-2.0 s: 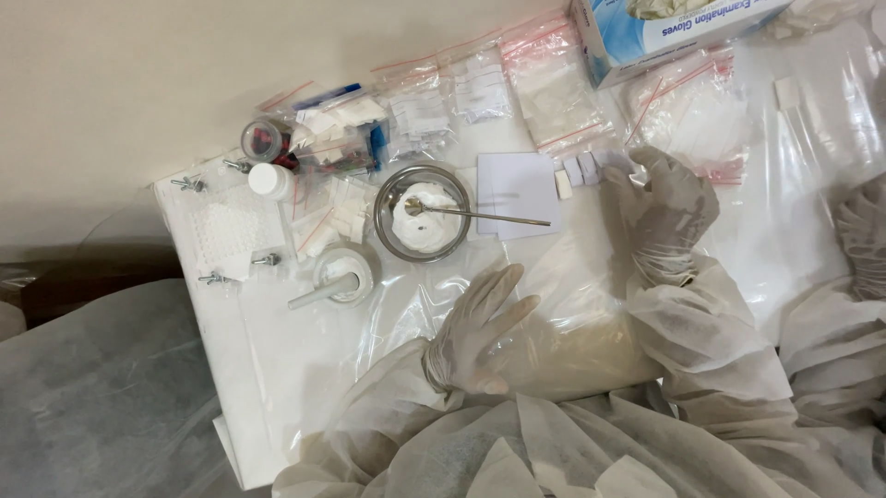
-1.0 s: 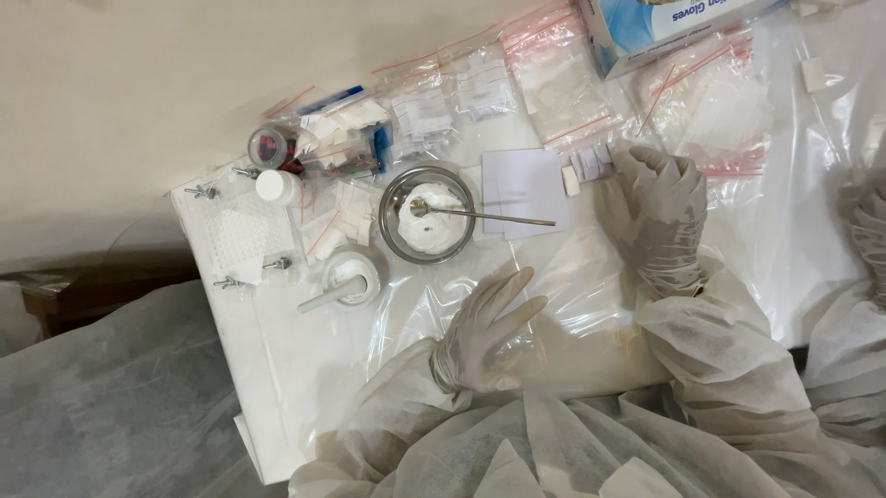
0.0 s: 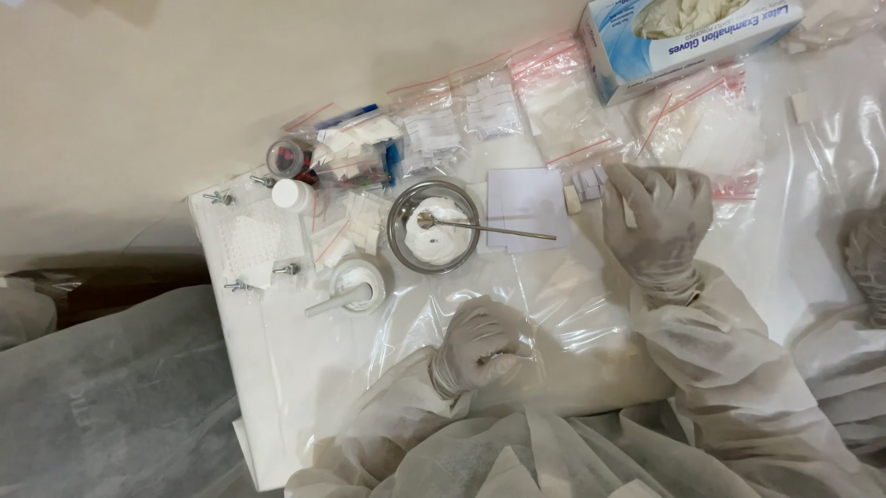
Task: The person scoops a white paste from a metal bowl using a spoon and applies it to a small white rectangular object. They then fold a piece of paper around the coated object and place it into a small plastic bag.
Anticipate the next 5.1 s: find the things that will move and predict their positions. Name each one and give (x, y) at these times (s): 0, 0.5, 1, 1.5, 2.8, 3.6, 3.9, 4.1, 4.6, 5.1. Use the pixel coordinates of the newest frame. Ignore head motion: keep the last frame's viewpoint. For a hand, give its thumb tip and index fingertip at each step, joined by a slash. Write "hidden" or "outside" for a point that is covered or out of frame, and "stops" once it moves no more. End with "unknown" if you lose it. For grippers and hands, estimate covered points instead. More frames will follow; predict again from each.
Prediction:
small clear zip bag with red seal: hidden hidden (544, 108) (499, 319) (509, 340) (503, 345) (509, 352) (524, 358) (515, 373) (485, 364)
left hand: (522, 363)/(527, 357) (523, 366)/(529, 359) (504, 369)/(532, 355) (486, 321)/(504, 305) (504, 310)/(506, 304) (508, 321)/(494, 316) (511, 326)/(516, 315) (521, 329)/(526, 324) (491, 328)/(505, 333) (467, 327)/(536, 319)
right hand: (606, 183)/(607, 162) (543, 120)/(563, 125) (566, 110)/(573, 96) (496, 341)/(507, 339) (510, 321)/(515, 299) (502, 335)/(508, 326) (515, 328)/(539, 338) (520, 341)/(542, 345) (520, 350)/(519, 347) (515, 360)/(505, 354)

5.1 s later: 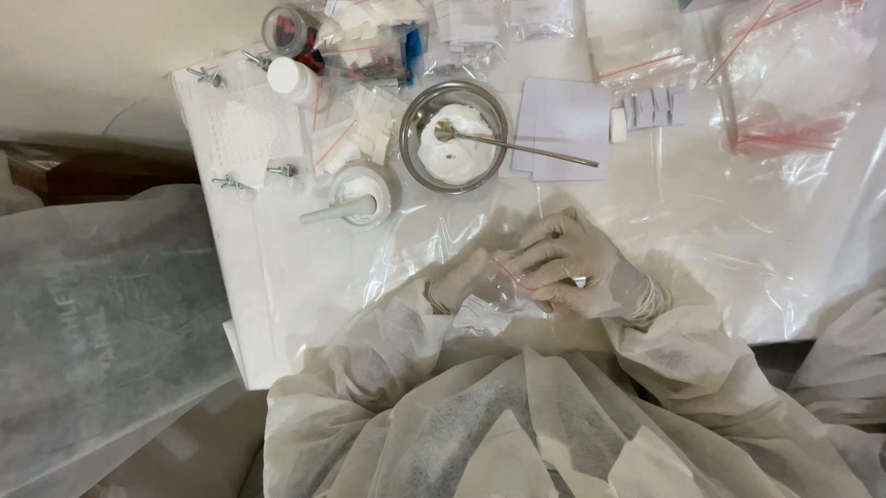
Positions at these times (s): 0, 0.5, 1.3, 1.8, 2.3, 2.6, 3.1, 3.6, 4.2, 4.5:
bunch of folded paper packets: (655, 108) (655, 108) (649, 112) (644, 129) (646, 127) hidden hidden hidden (534, 288) (511, 279)
small clear zip bag with red seal: (496, 297) (491, 293) (517, 286) (517, 286) (519, 286) (518, 286) (517, 287) (517, 288) (519, 298) (512, 289)
left hand: (482, 256)/(558, 257) (497, 252)/(555, 265) (519, 263)/(547, 292) (519, 261)/(568, 267) (517, 263)/(557, 277) (519, 263)/(541, 298) (516, 270)/(550, 282) (530, 305)/(545, 284) (526, 301)/(546, 280) (517, 286)/(557, 243)
right hand: (532, 297)/(520, 290) (528, 301)/(521, 282) (639, 137)/(629, 109) (629, 145)/(637, 136) (648, 126)/(645, 125) (666, 132)/(658, 120) (617, 210)/(607, 199) (551, 288)/(549, 286) (521, 294)/(532, 276) (532, 287)/(507, 267)

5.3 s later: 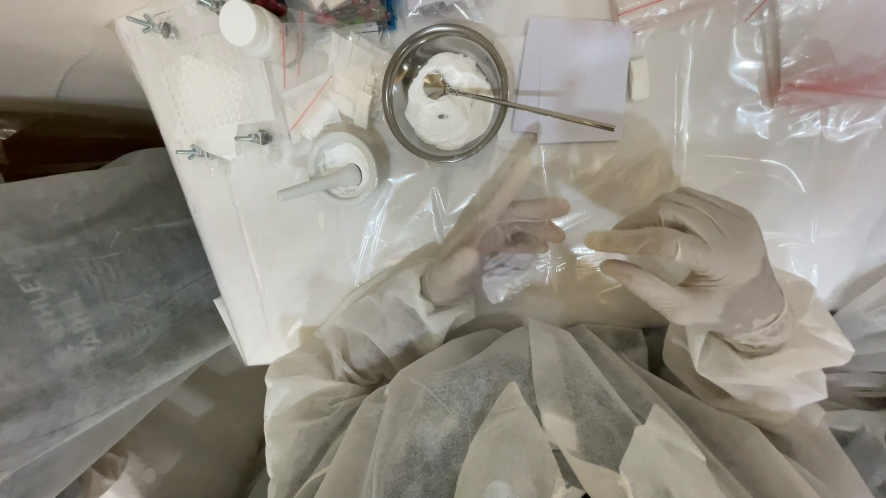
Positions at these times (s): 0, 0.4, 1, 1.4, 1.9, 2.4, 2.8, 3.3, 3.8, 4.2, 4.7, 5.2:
bunch of folded paper packets: (509, 266) (525, 250) (546, 229) (530, 254) (504, 269) (498, 273) (509, 267) (522, 258) (527, 253) (532, 250) (531, 247) (549, 259)
small white rectangular piece: (638, 79) (638, 79) (638, 79) (638, 79) (638, 79) (634, 80) (655, 79) (568, 239) hidden hidden hidden hidden
small clear zip bag with red seal: (519, 263) (526, 250) (569, 207) (533, 255) (508, 269) (515, 267) (521, 259) (523, 259) (514, 265) (535, 241) (534, 254) (552, 256)
left hand: (476, 259)/(527, 163) (511, 268)/(556, 228) (544, 258)/(551, 242) (473, 313)/(564, 225) (493, 290)/(560, 250) (469, 247)/(572, 241) (495, 276)/(571, 233) (509, 278)/(569, 227) (469, 280)/(562, 224) (550, 285)/(569, 255) (529, 227)/(535, 221) (539, 241)/(543, 245)
right hand: (608, 258)/(600, 240) (551, 242)/(554, 231) (649, 201)/(645, 205) (578, 263)/(581, 269) (564, 289)/(543, 280) (638, 103)/(637, 47) (673, 87)/(670, 70) (611, 229)/(579, 227) (535, 276)/(537, 260) (566, 240)/(576, 235) (547, 241)/(548, 226) (548, 247)/(549, 238)

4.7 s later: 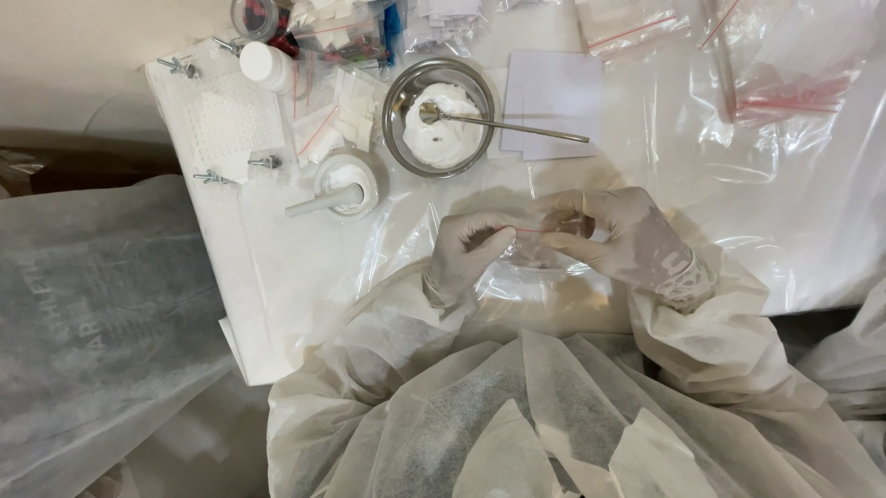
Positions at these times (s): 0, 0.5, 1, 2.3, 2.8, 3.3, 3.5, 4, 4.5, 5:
bunch of folded paper packets: (526, 257) (544, 269) (508, 265) outside stops
small clear zip bag with red seal: (529, 264) (546, 266) (521, 256) outside stops
small clear zip bag with red seal: hidden hidden hidden hidden hidden outside (704, 85) (570, 204) (512, 197) (526, 187)
left hand: (521, 232)/(527, 226) (530, 244)/(535, 247) (498, 229)/(509, 226) (517, 264)/(550, 235) (515, 236)/(555, 210) (484, 268)/(564, 237) (477, 260)/(559, 209) (495, 280)/(509, 164) (499, 236)/(489, 229) (496, 225)/(495, 223)
right hand: (537, 241)/(538, 228) (539, 250)/(541, 242) (524, 274)/(523, 242) outside outside outside outside/(709, 44) (551, 185)/(554, 186) (522, 196)/(506, 169) (565, 118)/(559, 104)

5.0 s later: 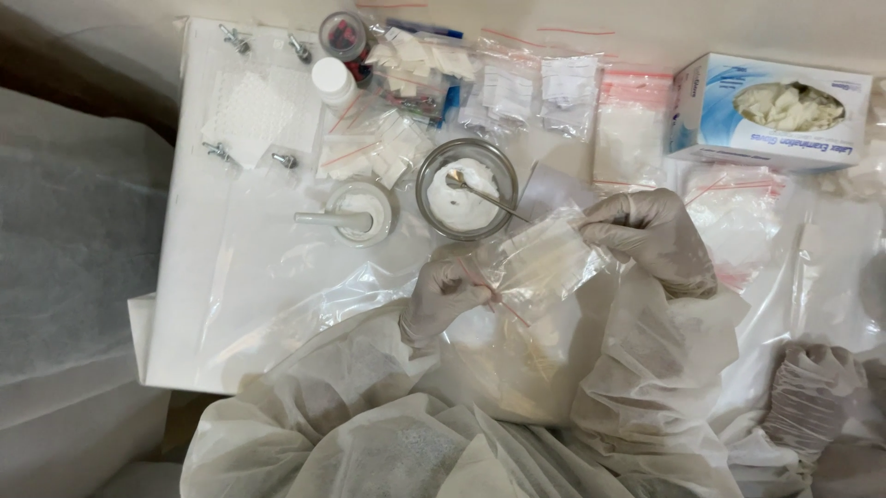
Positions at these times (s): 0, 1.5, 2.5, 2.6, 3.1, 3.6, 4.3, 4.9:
small clear zip bag with red seal: (533, 274) (531, 323) (481, 308) (480, 308) (480, 307) (478, 303) (478, 302) (476, 311)
left hand: (494, 296)/(493, 294) (503, 317)/(508, 313) (463, 288)/(469, 285) (462, 291)/(469, 283) (467, 285)/(458, 288) (469, 283)/(458, 288) (471, 354)/(500, 258) (465, 328)/(496, 267)
right hand: (583, 232)/(582, 220) (728, 169)/(689, 220) (468, 273)/(470, 277) (468, 273)/(471, 276) (486, 279)/(505, 272) (477, 279)/(484, 289) (482, 290)/(490, 295) (473, 297)/(474, 314)

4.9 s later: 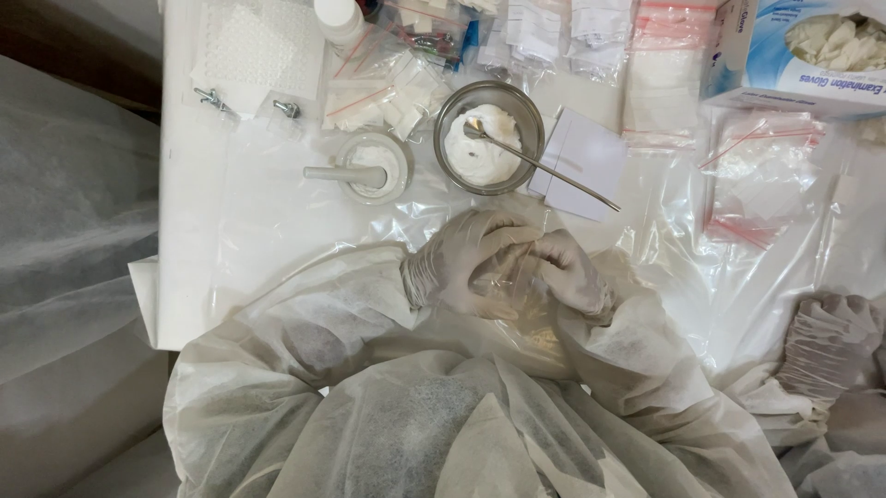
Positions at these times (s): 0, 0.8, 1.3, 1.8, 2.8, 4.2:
small clear zip bag with red seal: (509, 274) (489, 277) (513, 270) (496, 285) (496, 302) (509, 301)
left hand: (501, 291)/(531, 227) (515, 228)/(535, 222) (503, 291)/(533, 280) (508, 252)/(548, 257) (519, 299)/(543, 296) (538, 297)/(559, 295)
right hand: (505, 258)/(505, 277) (514, 289)/(519, 244) (540, 254)/(532, 249) (538, 292)/(516, 285) (523, 213)/(535, 205) (581, 156)/(561, 166)

